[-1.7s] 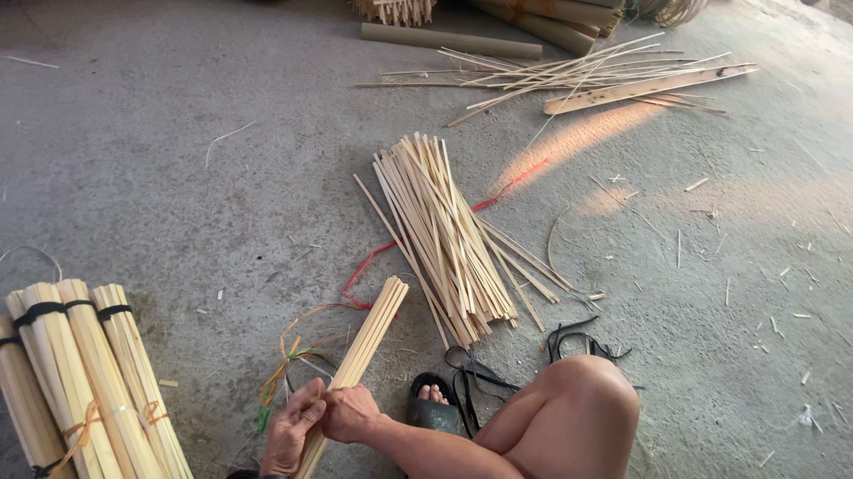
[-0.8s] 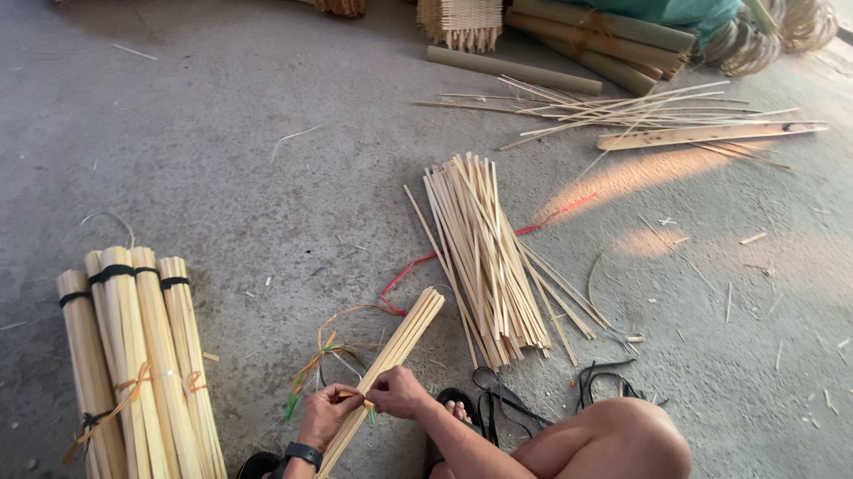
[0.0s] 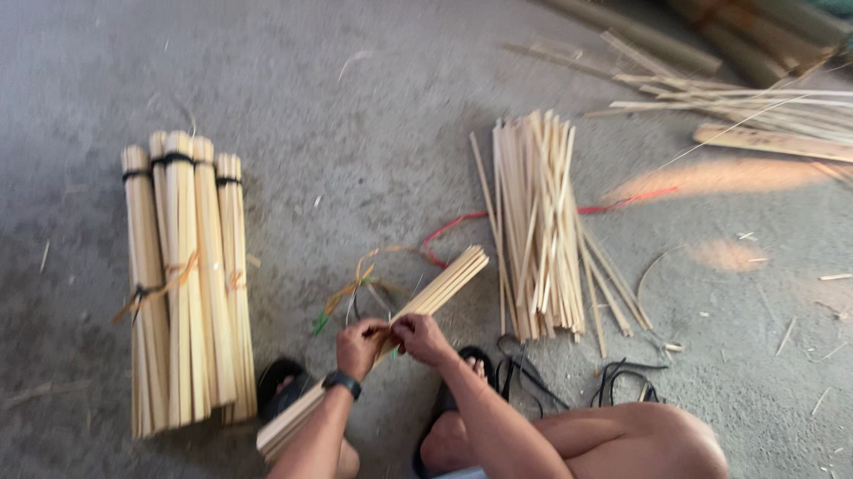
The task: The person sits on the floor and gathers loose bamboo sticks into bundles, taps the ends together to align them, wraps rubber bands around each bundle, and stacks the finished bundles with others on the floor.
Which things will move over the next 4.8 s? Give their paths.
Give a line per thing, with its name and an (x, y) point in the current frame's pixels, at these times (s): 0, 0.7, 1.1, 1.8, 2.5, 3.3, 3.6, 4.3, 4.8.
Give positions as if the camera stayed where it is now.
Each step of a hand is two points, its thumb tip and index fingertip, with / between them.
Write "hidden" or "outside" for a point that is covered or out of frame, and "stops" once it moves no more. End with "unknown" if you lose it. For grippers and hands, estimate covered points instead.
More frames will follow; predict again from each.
bundle of bamboo sticks: (373, 349) (381, 342) (434, 259) (295, 195) (292, 159) (283, 160) (281, 148) (271, 152) (266, 160)
orange tie string: (389, 333) (390, 333) (395, 280) (294, 249) hidden hidden hidden hidden hidden
left hand: (384, 327)/(387, 319) (387, 369)/(363, 336) (377, 323)/(368, 303) (337, 250)/(322, 227) (336, 203)/(310, 194) (328, 155)/(304, 131) (328, 130)/(312, 116) (325, 111)/(298, 83) (309, 131)/(271, 100)
right hand: (394, 326)/(391, 329) (429, 305)/(436, 315) (471, 196)/(476, 199) (229, 200)/(238, 183) (238, 139)/(248, 124) (237, 135)/(255, 81) (223, 104)/(233, 7) (261, 136)/outside (375, 158)/(383, 130)

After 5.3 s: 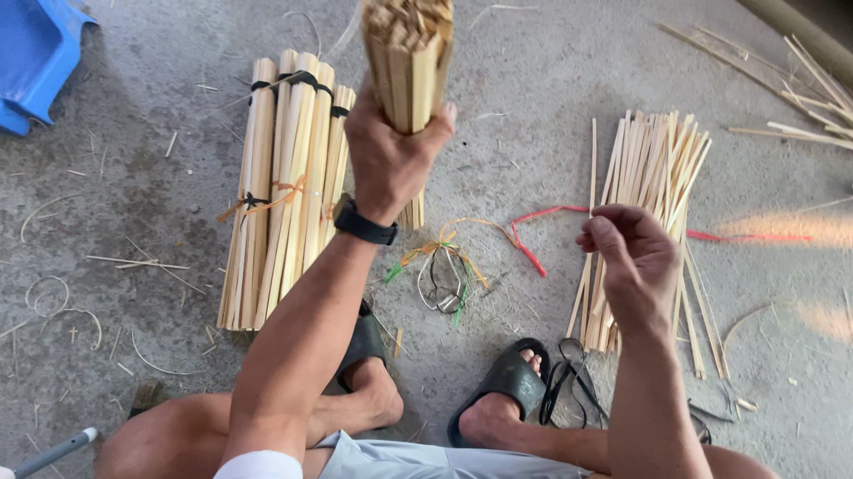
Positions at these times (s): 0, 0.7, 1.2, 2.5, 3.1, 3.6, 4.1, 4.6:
bundle of bamboo sticks: (408, 126) (408, 146) (419, 170) (450, 156) (388, 283) (401, 292) (376, 293) (370, 280)
orange tie string: hidden (430, 208) (451, 215) (458, 214) hidden hidden hidden (343, 279)
black rubber band: (573, 383) (573, 383) (573, 383) (584, 316) (495, 303) (489, 295) (483, 281) (485, 273)
left hand: (448, 114)/(417, 73) (448, 121)/(426, 112) (440, 152)/(422, 137) (504, 108)/(484, 112) (459, 285)/(449, 267) (466, 295)/(466, 237) (477, 291)/(469, 237) (472, 277)/(479, 250)
right hand: (596, 224)/(592, 217) (617, 287)/(610, 284) (604, 327)/(605, 329) (578, 284)/(577, 282) (491, 297)/(485, 296) (488, 297)/(481, 302) (487, 293)/(479, 295) (489, 282)/(481, 289)

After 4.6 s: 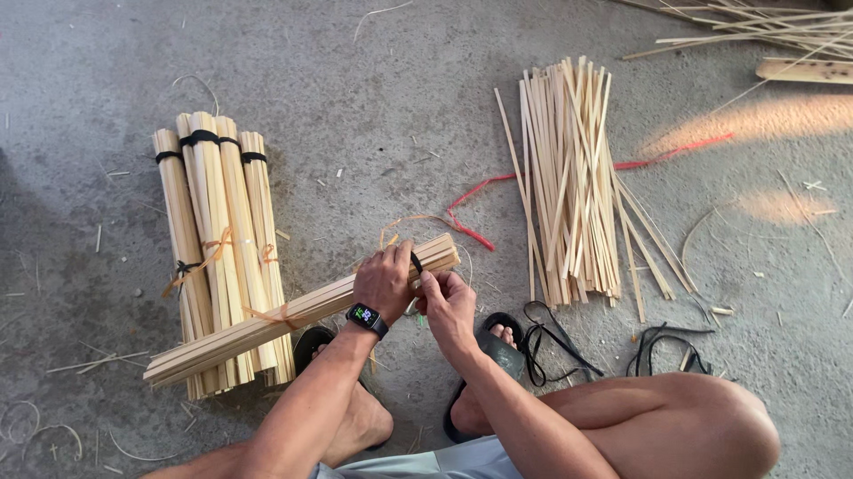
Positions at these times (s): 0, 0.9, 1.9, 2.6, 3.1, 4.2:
bundle of bamboo sticks: (307, 309) (294, 303) (303, 323) (299, 308) (284, 296) (307, 319)
orange tie string: (277, 317) (273, 305) (269, 326) (272, 309) (255, 304) (277, 326)
black rubber band: (417, 265) (405, 260) (413, 287) (403, 255) (383, 228) (412, 271)
left hand: (410, 273)/(407, 245) (406, 259)/(398, 248) (421, 303)/(415, 285) (426, 270)/(418, 233) (401, 233)/(401, 209) (430, 289)/(429, 245)
right hand: (424, 272)/(421, 282) (428, 328)/(443, 330) (426, 285)/(421, 276) (443, 291)/(437, 284) (481, 338)/(481, 342) (430, 297)/(438, 300)

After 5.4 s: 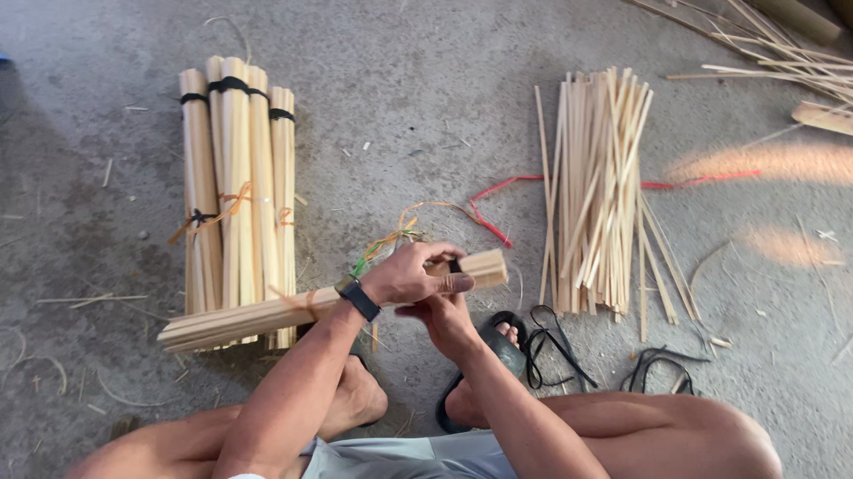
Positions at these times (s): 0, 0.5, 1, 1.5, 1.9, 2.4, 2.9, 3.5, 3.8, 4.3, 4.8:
bundle of bamboo sticks: (333, 302) (437, 128) (382, 134) (384, 143) (382, 141) (386, 146) (265, 71) (211, 83) (181, 108) (209, 185) (184, 203)
orange tie string: (301, 303) (352, 190) (351, 185) (347, 186) (347, 186) (351, 190) (235, 54) (165, 54) (151, 66) (200, 188) (184, 202)
black rubber band: (454, 267) (456, 79) (340, 97) (332, 104) (325, 108) (333, 116) hidden hidden hidden (183, 70) (200, 88)
left hand: (468, 287)/(462, 250) (382, 197)/(376, 178) (378, 186)/(372, 171) (379, 193)/(371, 171) (379, 189)/(372, 169) (382, 194)/(373, 175) (290, 125)/(292, 125) (231, 146)/(235, 128) (200, 153)/(184, 144) (254, 242)/(194, 226) (243, 252)/(169, 258)
right hand: (421, 281)/(416, 268) (385, 85)/(401, 54) (276, 85)/(285, 78) (284, 101)/(289, 84) (275, 98)/(279, 85) (283, 117)/(292, 92) (654, 197)/(654, 189) (663, 258)/(648, 263) (649, 259)/(638, 271) (613, 277)/(615, 284) (728, 291)/(717, 289)

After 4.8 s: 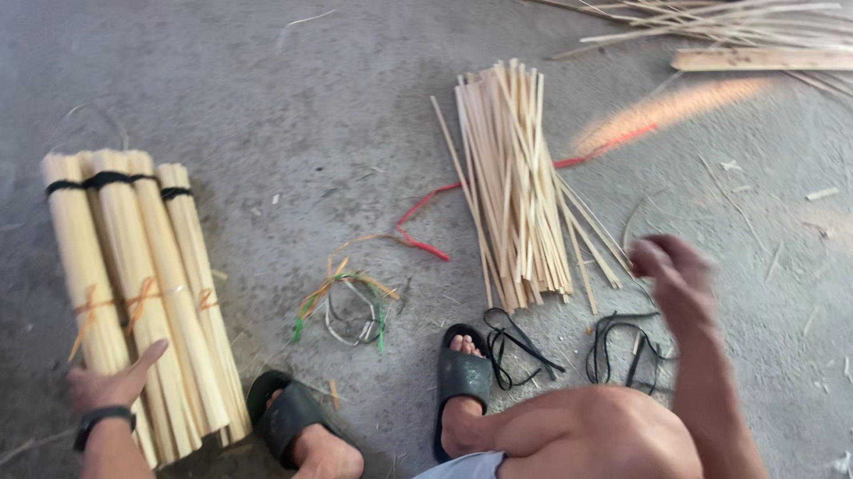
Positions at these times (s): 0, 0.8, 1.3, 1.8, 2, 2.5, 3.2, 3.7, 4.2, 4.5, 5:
orange tie string: (89, 309) (109, 300) stops
pile of loose bamboo sticks: (514, 186) (504, 180) (498, 183) (495, 194) (495, 201) (477, 206) (476, 190) stops
bundle of bamboo sticks: hidden hidden hidden hidden hidden (518, 203) (631, 129) (418, 121) (204, 131) (231, 171) (252, 166)
left hand: (169, 344)/(85, 374) (464, 268)/(437, 247) (508, 239)/(499, 239) (503, 232)/(500, 235) (499, 242)/(496, 242) (494, 248)/(490, 249) (548, 246)/(528, 195) (389, 284)/(399, 259) (282, 180)/(264, 151) (260, 190)/(254, 164) (300, 203)/(285, 180)
right hand: (644, 250)/(635, 249) (500, 216)/(556, 197) (503, 218)/(507, 222) (504, 216)/(500, 226) (504, 220)/(502, 223) (512, 223)/(508, 225) (562, 196)/(560, 182) (438, 26)/(391, 7) (110, 130)/(106, 101) (159, 186)/(160, 153) (187, 185)/(188, 164)

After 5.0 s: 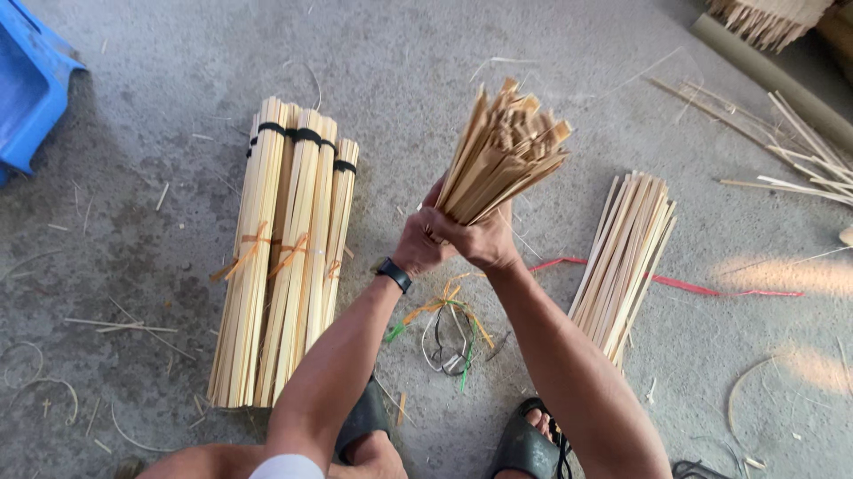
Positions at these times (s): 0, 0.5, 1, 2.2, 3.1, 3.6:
bundle of bamboo sticks: (460, 206) (464, 223) (460, 230) (567, 246) (502, 266) (449, 236)
left hand: (464, 244)/(462, 219) (475, 248)/(462, 226) (477, 236)/(462, 215) (523, 299)/(522, 257) (476, 342)/(468, 329) (435, 311)/(429, 294)
right hand: (428, 215)/(436, 197) (429, 240)/(448, 196) (495, 215)/(558, 168) (530, 239)/(545, 223) (510, 273)/(497, 253) (428, 284)/(435, 297)

